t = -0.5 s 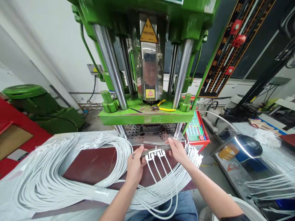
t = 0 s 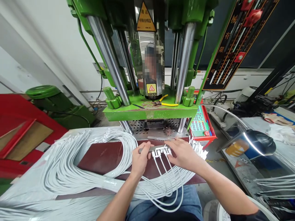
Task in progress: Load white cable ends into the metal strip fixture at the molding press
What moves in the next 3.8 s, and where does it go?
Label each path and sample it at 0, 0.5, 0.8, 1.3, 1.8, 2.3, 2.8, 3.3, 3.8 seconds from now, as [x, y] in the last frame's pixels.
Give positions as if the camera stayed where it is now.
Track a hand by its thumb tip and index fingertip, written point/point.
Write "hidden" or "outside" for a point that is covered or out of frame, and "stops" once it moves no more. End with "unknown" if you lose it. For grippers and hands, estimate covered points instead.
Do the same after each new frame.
metal strip fixture: [154, 149] [156, 150] [161, 154] [176, 153] [178, 156] [176, 147] [200, 113] [166, 154] [150, 159]
four white cables with molded plugs: [167, 178] [171, 184] [172, 185] [176, 186] [181, 190] [178, 178] [170, 187] [120, 160] hidden
white plastic runner scrap: [159, 151] [163, 154] [171, 155] [206, 159] hidden hidden hidden hidden hidden
left hand: [150, 143]/[153, 148] [156, 143]/[159, 149] [160, 146]/[163, 153] [165, 144]/[167, 150] [170, 146]/[172, 154] [175, 154]/[179, 156] [173, 197]/[176, 212] [97, 140]/[99, 149] [70, 204]/[83, 204]
right hand: [169, 154]/[164, 144] [164, 160]/[159, 144] [170, 156]/[168, 153] [211, 157]/[209, 160] unknown

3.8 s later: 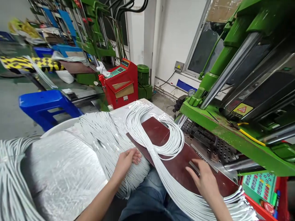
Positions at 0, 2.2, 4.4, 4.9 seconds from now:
metal strip fixture: [195, 168] hidden [207, 180] [207, 180]
looped bundle of white cables: [174, 141] hidden outside outside

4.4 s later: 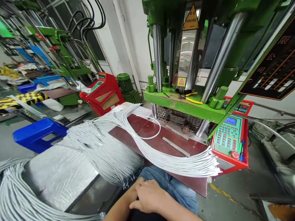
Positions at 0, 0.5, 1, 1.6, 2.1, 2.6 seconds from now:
small dark and orange packet: hidden hidden hidden [146, 161] [149, 169] [163, 185]
right hand: [129, 208]/[137, 190] [130, 204]/[139, 187] [141, 178]/[144, 174] [152, 158]/[155, 165] [155, 162]/[159, 165] [159, 172]/[171, 181]

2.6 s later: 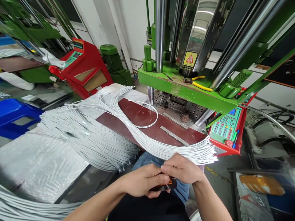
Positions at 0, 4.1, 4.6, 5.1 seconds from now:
metal strip fixture: [175, 136] [175, 136] [175, 136] [173, 129]
long bundle of white cables: [143, 140] [133, 128] [140, 127] [141, 129]
right hand: [162, 170]/[175, 177] [160, 135]/[164, 134] [149, 144]/[159, 134] [176, 132]/[180, 128]

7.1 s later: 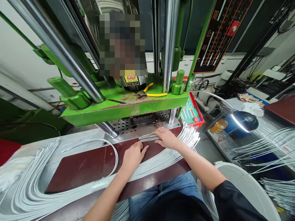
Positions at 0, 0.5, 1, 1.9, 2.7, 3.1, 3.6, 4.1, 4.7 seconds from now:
small bunch of white cables with bare connectors: hidden hidden [147, 151] [147, 160] [144, 160] [142, 163] [133, 174] [134, 176] [131, 169]
left hand: [147, 146]/[143, 150] [140, 159]/[136, 161] [137, 155]/[136, 158] [134, 171]/[130, 176] [138, 167]/[135, 170] [133, 170]/[133, 170] [131, 178]/[134, 181] [130, 179]/[134, 181] [123, 172]/[126, 171]
right hand: [156, 141]/[153, 133] [179, 140]/[178, 137] [155, 154]/[155, 148] [164, 152]/[161, 148] [155, 155]/[153, 144] [144, 175]/[147, 175] [131, 181]/[139, 173] [133, 181]/[141, 176] [140, 167]/[142, 167]

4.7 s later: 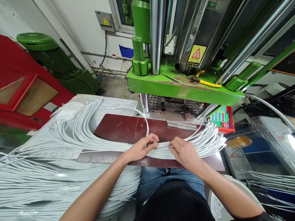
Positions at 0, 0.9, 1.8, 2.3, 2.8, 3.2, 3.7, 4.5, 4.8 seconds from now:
small bunch of white cables with bare connectors: [162, 144] [158, 145] [178, 137] [198, 135] [211, 154] [209, 156] [207, 162] [186, 157] [185, 158]
left hand: [157, 144]/[158, 144] [158, 145]/[158, 138] [166, 144]/[166, 137] [191, 139]/[185, 145] [213, 178]/[204, 175] [215, 159]/[213, 165] [210, 155]/[213, 164] [186, 148]/[186, 148] [190, 151]/[189, 153]
right hand: [170, 146]/[171, 147] [158, 145]/[163, 148] [173, 163]/[168, 161] [199, 147]/[197, 142] [207, 138]/[195, 145] [206, 138]/[195, 142] [201, 147]/[189, 145] [181, 132]/[181, 127] [181, 131]/[182, 129]

